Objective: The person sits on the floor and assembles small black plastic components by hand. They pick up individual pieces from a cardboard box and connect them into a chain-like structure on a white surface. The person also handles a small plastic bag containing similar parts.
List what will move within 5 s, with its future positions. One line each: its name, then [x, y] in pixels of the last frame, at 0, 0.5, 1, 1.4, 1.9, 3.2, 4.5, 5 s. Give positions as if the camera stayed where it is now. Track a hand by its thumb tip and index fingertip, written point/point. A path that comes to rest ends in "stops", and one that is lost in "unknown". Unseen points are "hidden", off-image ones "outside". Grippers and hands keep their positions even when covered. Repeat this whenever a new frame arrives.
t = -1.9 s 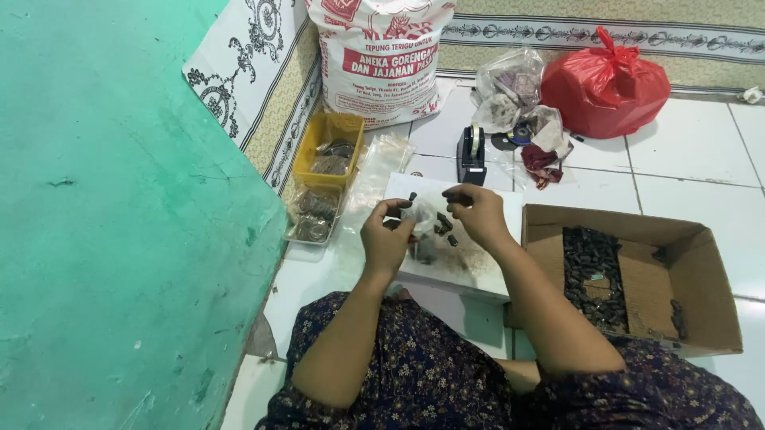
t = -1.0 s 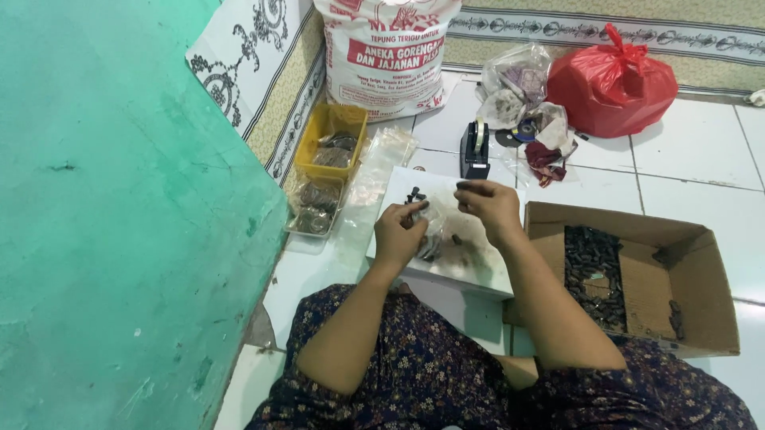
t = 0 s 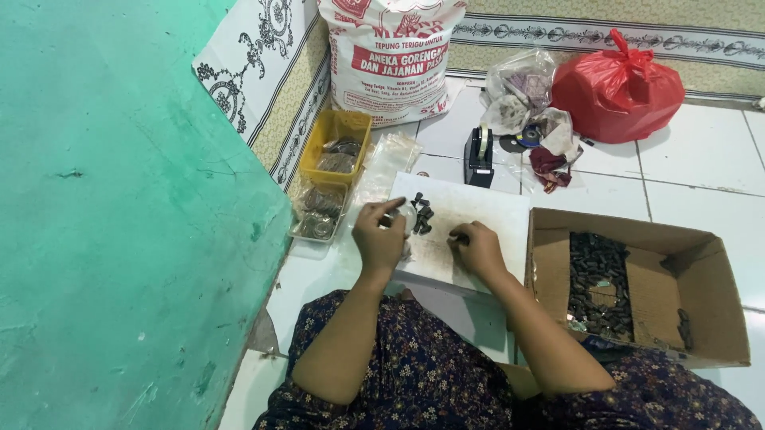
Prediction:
small clear plastic bag of black parts: [405, 234] [407, 236] [418, 234] [427, 240] [429, 240] [427, 245] [376, 222] [381, 231]
handful of small black plastic pieces: [422, 216] [423, 213] [436, 221] [440, 227] hidden [426, 218] [450, 236] [408, 222]
left hand: [402, 224]/[407, 204] [391, 219]/[399, 204] [413, 224]/[422, 204] [414, 226]/[420, 208] [426, 226]/[422, 208] [419, 221]/[417, 196] [370, 211]/[371, 203] [366, 211]/[368, 205]
right hand: [454, 243]/[451, 233] [411, 211]/[406, 191] [437, 232]/[432, 219] [443, 235]/[441, 227] [443, 232]/[445, 227] [423, 221]/[425, 191] [446, 245]/[458, 226] [400, 234]/[406, 218]

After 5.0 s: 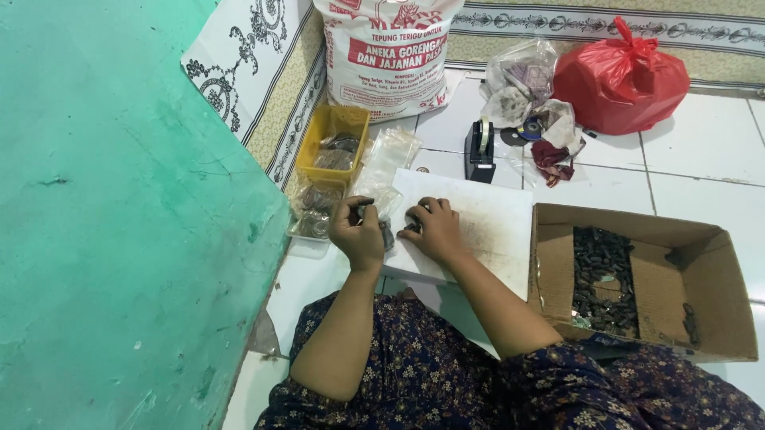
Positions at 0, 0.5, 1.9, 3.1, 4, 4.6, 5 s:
small clear plastic bag of black parts: [384, 231] [411, 235] [420, 239] [415, 236] [415, 239] [421, 235] [453, 223]
handful of small black plastic pieces: [414, 223] [451, 234] [429, 197] [438, 237] [425, 200] hidden hidden
left hand: [368, 210]/[369, 204] [404, 213]/[407, 206] [410, 198]/[407, 194] [393, 195]/[396, 195] [406, 193]/[408, 193] [420, 203]/[414, 195] [432, 204]/[436, 193]
right hand: [403, 232]/[408, 215] [453, 245]/[443, 228] [430, 206]/[420, 190] [436, 244]/[429, 237] [422, 212]/[420, 182] [437, 212]/[442, 190] [475, 182]/[473, 168]

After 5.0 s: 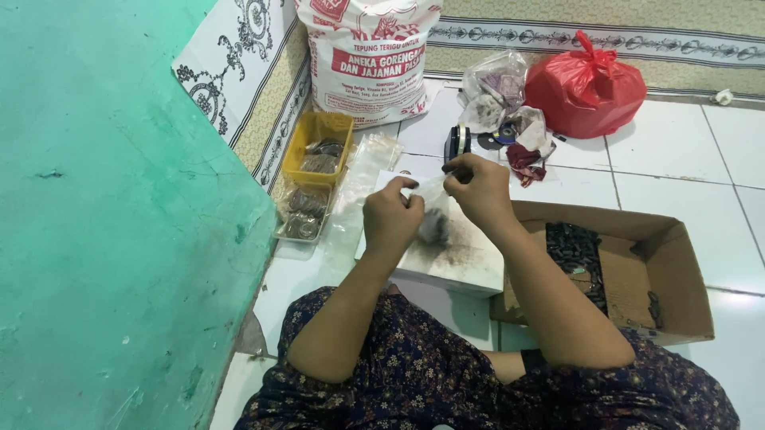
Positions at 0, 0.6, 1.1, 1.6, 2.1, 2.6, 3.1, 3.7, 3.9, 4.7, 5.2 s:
small clear plastic bag of black parts: [433, 217] [449, 225] [443, 238] [441, 251] [442, 249] [436, 250] [434, 249] [437, 253] [435, 254] [426, 248] [425, 251]
left hand: [413, 200]/[416, 190] [430, 192]/[424, 209] [444, 207]/[427, 184] [447, 266]/[440, 251] [445, 205]/[439, 204] [427, 201]/[429, 193] [415, 207]/[429, 202] [420, 220]/[424, 212] [418, 220]/[425, 215] [431, 226]/[425, 221] [427, 227]/[423, 224]
right hand: [452, 179]/[450, 166] [481, 210]/[479, 207] [476, 198]/[474, 187] [454, 206]/[455, 202] [461, 185]/[459, 185] [448, 205]/[448, 196] [439, 214]/[446, 196] [455, 215]/[450, 212] [444, 221]/[446, 207] [426, 254]/[422, 229] [422, 256]/[422, 237]

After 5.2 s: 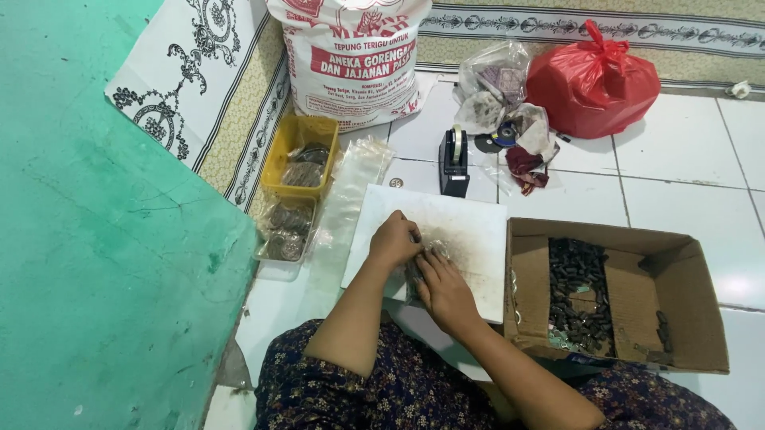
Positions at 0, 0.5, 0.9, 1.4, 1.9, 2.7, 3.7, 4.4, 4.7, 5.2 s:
right hand: [414, 280]/[414, 257] [446, 242]/[441, 239] [442, 248]/[444, 235] [455, 258]/[450, 255] [418, 286]/[427, 251] [476, 178]/[479, 171] [460, 186]/[477, 187] [444, 239]/[450, 242] [438, 253]/[442, 257] [436, 254]/[447, 258]

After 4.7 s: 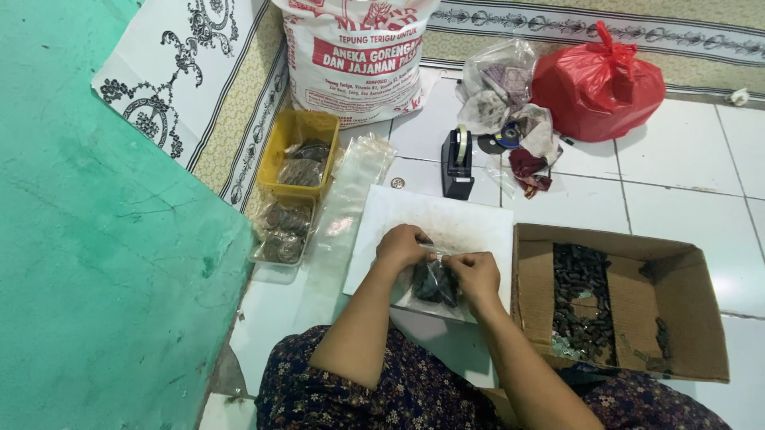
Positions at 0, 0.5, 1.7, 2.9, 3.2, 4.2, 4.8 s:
small clear plastic bag of black parts: [435, 279] [432, 279] [468, 254] [462, 256] [450, 252] [304, 144] [302, 149]
left hand: [431, 259]/[427, 243] [431, 259]/[428, 245] [451, 248]/[446, 235] [461, 232]/[441, 221] [457, 256]/[448, 234] [282, 140]/[271, 132] [292, 156]/[293, 143]
right hand: [443, 259]/[446, 263] [441, 261]/[451, 264] [465, 265]/[480, 247] [457, 269]/[464, 255] [460, 253]/[462, 245] [313, 142]/[327, 137] [315, 152]/[307, 150]

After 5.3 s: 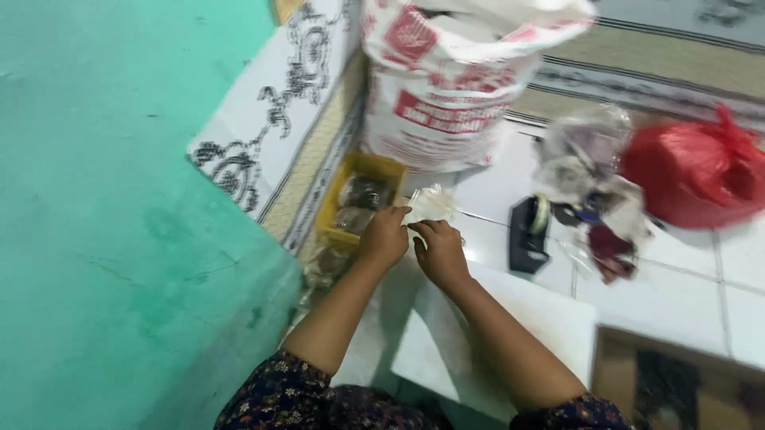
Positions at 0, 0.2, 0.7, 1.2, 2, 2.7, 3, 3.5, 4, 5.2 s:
left hand: [401, 226]/[409, 209] [475, 246]/[485, 227] [706, 417]/[708, 400] outside outside outside outside outside outside outside
right hand: [417, 239]/[410, 228] [496, 265]/[491, 251] outside outside outside outside outside outside/[731, 429] outside outside

